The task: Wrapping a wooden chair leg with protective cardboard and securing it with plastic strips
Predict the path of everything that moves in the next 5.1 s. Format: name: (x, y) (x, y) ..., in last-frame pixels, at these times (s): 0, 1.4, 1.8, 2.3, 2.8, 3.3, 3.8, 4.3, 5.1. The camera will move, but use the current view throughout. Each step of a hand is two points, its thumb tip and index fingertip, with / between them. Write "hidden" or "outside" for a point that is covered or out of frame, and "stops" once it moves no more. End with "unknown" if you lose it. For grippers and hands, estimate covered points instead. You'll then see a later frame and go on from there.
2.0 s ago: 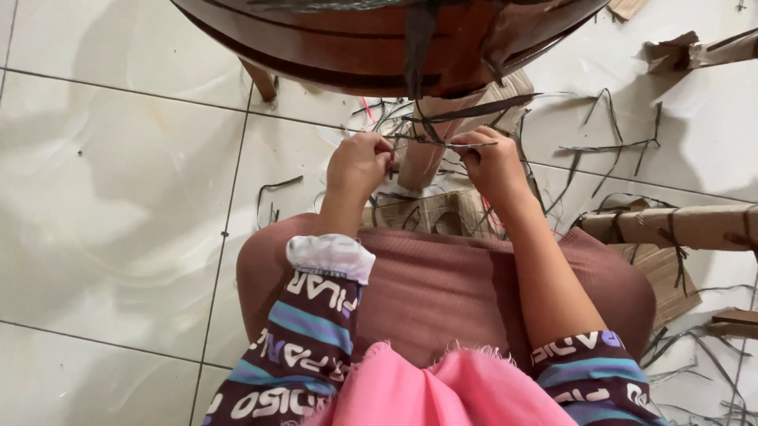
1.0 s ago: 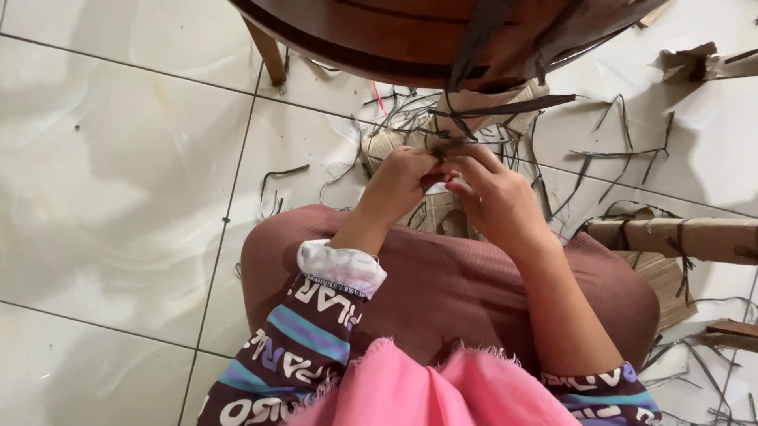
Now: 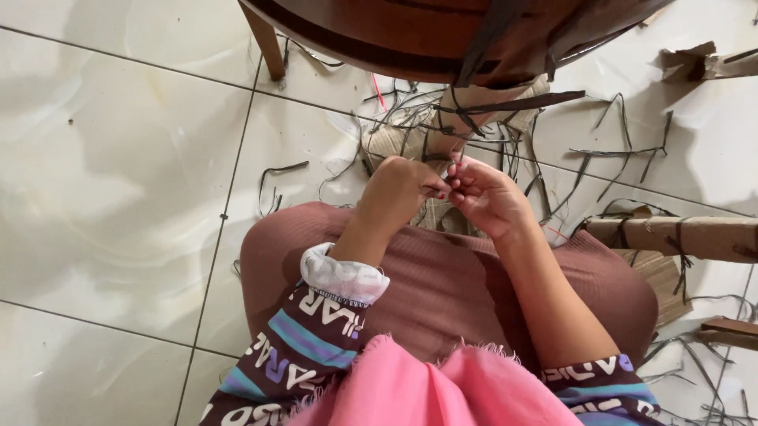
black plastic strip: (454, 172) (437, 141) (439, 157) (437, 159) (434, 159) (429, 159) (429, 159) (431, 158) (434, 154)
left hand: (436, 187)/(441, 189) (412, 103)/(418, 118) (428, 160)/(427, 157) (433, 158)/(435, 156) (436, 164)/(432, 156) (426, 168)/(434, 158) (427, 159)/(426, 156) (427, 164)/(423, 164) (427, 155)/(431, 151)
right hand: (458, 165)/(452, 159) (475, 161)/(462, 161) (453, 166)/(446, 178) (432, 176)/(437, 203) (440, 194)/(437, 183) (423, 167)/(424, 170) (428, 167)/(426, 167) (433, 164)/(437, 158) (436, 166)/(440, 163)

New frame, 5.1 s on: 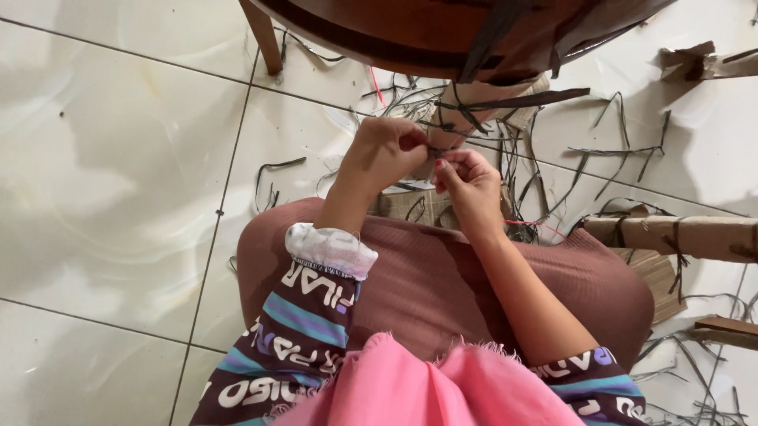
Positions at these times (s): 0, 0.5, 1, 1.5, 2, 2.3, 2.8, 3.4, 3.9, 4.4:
left hand: (428, 152)/(431, 149) (428, 136)/(429, 131) (391, 184)/(409, 189) (396, 158)/(423, 160) (413, 131)/(421, 86) (422, 132)/(429, 126) (413, 148)/(419, 142) (417, 183)/(421, 185) (425, 186)/(435, 185) (422, 183)/(424, 179)
right hand: (436, 164)/(440, 161) (462, 188)/(452, 186) (496, 184)/(494, 179) (499, 144)/(498, 142) (506, 119)/(506, 116) (467, 129)/(465, 128) (461, 146)/(458, 142) (443, 203)/(437, 203) (434, 204)/(429, 205) (474, 201)/(478, 192)

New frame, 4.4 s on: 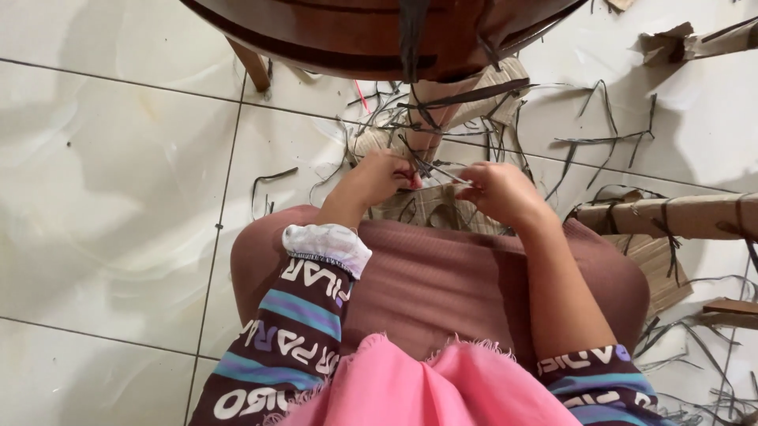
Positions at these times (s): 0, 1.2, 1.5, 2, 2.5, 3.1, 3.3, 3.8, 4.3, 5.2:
black plastic strip: (415, 181) (409, 172) (407, 186) (402, 172) (405, 166) stops
left hand: (410, 183)/(412, 179) (399, 162)/(405, 157) (404, 188)/(405, 184) (379, 135)/(391, 148) (384, 119)/(395, 134) (407, 170)/(407, 168) (406, 160)/(409, 159) (408, 159)/(410, 158) (413, 169)/(408, 160) (406, 169)/(406, 159)
right hand: (461, 197)/(465, 188) (413, 186)/(407, 188) (409, 191)/(408, 187) (419, 187)/(420, 188) (414, 189)/(413, 193) (423, 186)/(424, 189) (407, 188)/(406, 193) (422, 174)/(424, 176) (408, 179)/(410, 180) (407, 172)/(403, 178)

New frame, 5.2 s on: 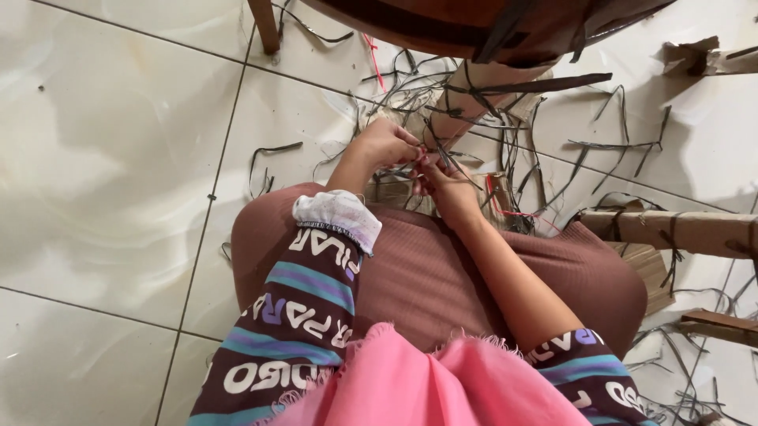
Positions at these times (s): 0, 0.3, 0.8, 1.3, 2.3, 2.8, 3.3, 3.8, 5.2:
round wooden chair: (478, 26) (478, 26) (478, 26) (478, 26) (478, 26) (478, 26) (478, 26) (478, 26) outside
left hand: (419, 155)/(420, 145) (421, 154)/(420, 143) (418, 149)/(417, 146) (419, 161)/(412, 159) (414, 155)/(422, 154) (417, 147)/(423, 146) (421, 137)/(424, 138) (410, 122)/(423, 112) (308, 55)/(330, 38)
right hand: (421, 159)/(416, 165) (422, 157)/(423, 160) (416, 158)/(419, 161) (419, 157)/(425, 156) (427, 157)/(429, 156) (426, 184)/(421, 189) (423, 198)/(416, 204) (425, 211)/(435, 201) (463, 140)/(482, 127)

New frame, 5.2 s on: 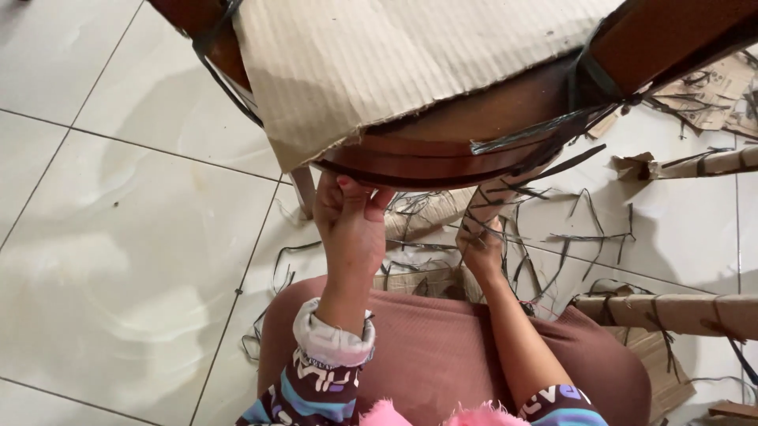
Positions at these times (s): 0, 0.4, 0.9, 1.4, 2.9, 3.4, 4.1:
round wooden chair: (444, 101) (453, 108) (454, 115) (465, 109) (528, 111) (519, 122) (548, 122)
long cardboard piece: hidden hidden hidden hidden (453, 228) (441, 273) (482, 258)
left hand: (339, 180)/(354, 169) (405, 190)/(408, 178) (480, 194)/(459, 157) (466, 200)/(472, 191) (419, 198)/(407, 181) (423, 204)/(410, 189) (461, 217)/(451, 198)
right hand: (458, 233)/(473, 222) (481, 220)/(490, 214) (497, 208)/(504, 206) (499, 247)/(506, 251) (439, 247)/(435, 244) (417, 276)/(421, 230) (454, 267)/(448, 259)

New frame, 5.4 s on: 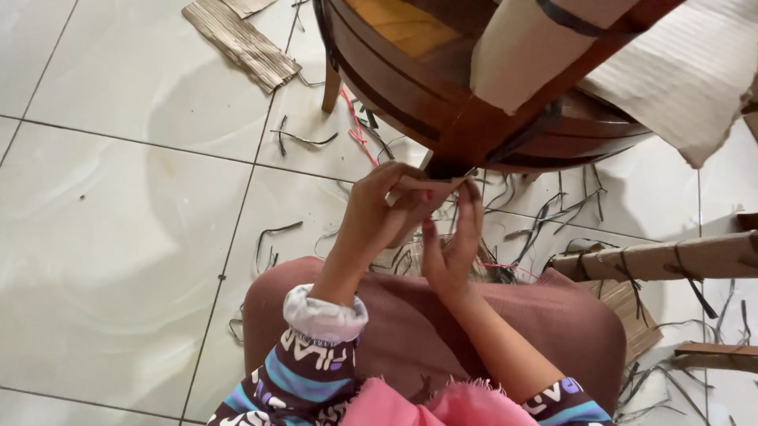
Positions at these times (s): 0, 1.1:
long cardboard piece: (420, 211) (429, 196)
left hand: (422, 191)/(424, 179) (436, 181)/(412, 163)
right hand: (429, 223)/(459, 188) (518, 174)/(519, 185)

